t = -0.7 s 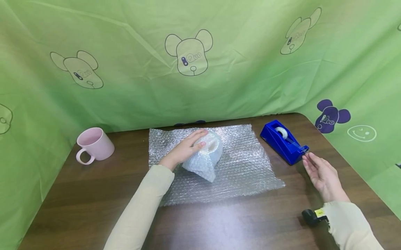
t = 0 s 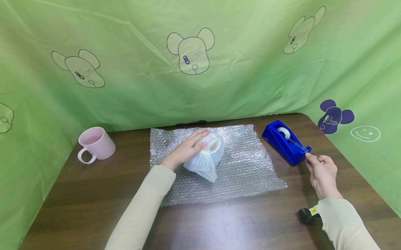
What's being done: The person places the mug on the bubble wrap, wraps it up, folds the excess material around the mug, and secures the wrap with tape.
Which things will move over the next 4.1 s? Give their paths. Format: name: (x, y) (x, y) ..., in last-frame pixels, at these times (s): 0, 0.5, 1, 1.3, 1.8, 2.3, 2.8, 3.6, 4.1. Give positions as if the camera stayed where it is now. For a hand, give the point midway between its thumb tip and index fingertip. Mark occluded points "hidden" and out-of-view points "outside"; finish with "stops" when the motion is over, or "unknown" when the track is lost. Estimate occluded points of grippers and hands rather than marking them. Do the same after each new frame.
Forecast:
strip of clear tape: (304, 151) (304, 156) (313, 145) (275, 137) (215, 138) (207, 138) stops
right hand: (317, 155) (318, 161) (328, 146) (285, 135) (220, 138) (208, 143) (207, 144) (207, 143) (210, 138)

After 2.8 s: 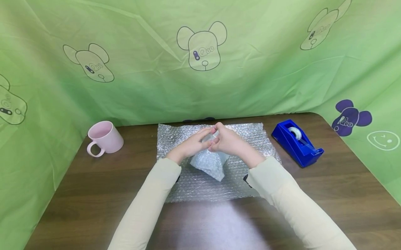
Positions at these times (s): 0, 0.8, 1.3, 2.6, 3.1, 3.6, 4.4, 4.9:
left hand: (219, 135) (219, 135) (219, 136) (217, 142) (219, 145) (219, 142) stops
right hand: (214, 143) (215, 142) (218, 137) (220, 136) (220, 136) (223, 132) (224, 131) (227, 129)

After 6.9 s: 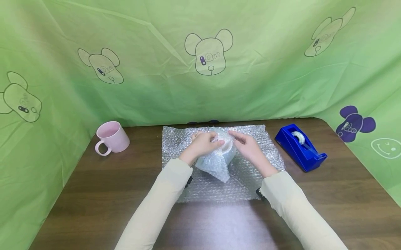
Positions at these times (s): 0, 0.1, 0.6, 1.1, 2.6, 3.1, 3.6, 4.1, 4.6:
left hand: (225, 142) (225, 143) (225, 140) (224, 142) (227, 139) (227, 138) (226, 137) (223, 135) (209, 132)
right hand: (236, 137) (237, 137) (236, 137) (236, 136) (232, 135) (233, 135) (234, 134) (235, 135) (242, 143)

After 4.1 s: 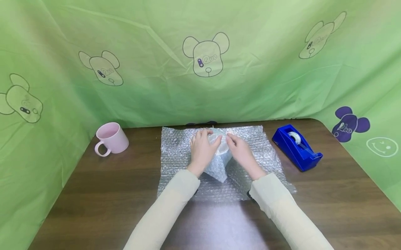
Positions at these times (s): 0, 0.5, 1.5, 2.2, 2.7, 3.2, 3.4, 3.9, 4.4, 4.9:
bubble-wrapped light blue mug: (214, 155) (214, 154) (215, 153) (204, 143) (171, 144) (147, 146) (143, 146) stops
left hand: (221, 135) (207, 132) (213, 136) (197, 126) (164, 132) (137, 134) (133, 135) stops
right hand: (232, 135) (240, 143) (232, 146) (216, 135) (178, 135) (156, 142) (151, 146) (147, 152) (149, 153) (160, 150)

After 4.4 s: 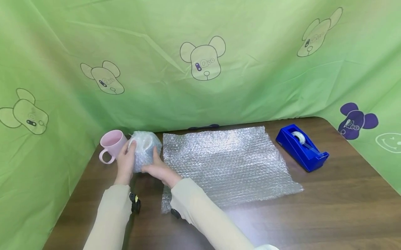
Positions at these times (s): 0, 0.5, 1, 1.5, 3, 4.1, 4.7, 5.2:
pink mug: (113, 144) (113, 144) (113, 144) (113, 144) (115, 149) (106, 140) (128, 123) (170, 130)
left hand: (134, 140) (132, 141) (116, 144) (90, 152) (105, 158) (94, 149) (113, 134) (156, 139)
right hand: (151, 159) (163, 156) (211, 141) (268, 152) (290, 177) stops

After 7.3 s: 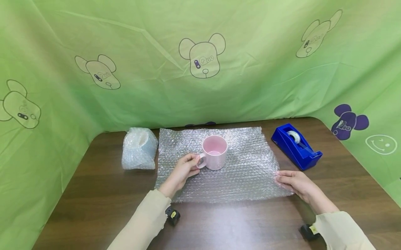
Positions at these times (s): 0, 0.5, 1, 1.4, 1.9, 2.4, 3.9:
left hand: (204, 160) (204, 159) (200, 157) (193, 150) (174, 148) (172, 151) (168, 148)
right hand: (279, 180) (279, 180) (280, 180) (280, 180) (280, 184) (280, 183) (277, 159)

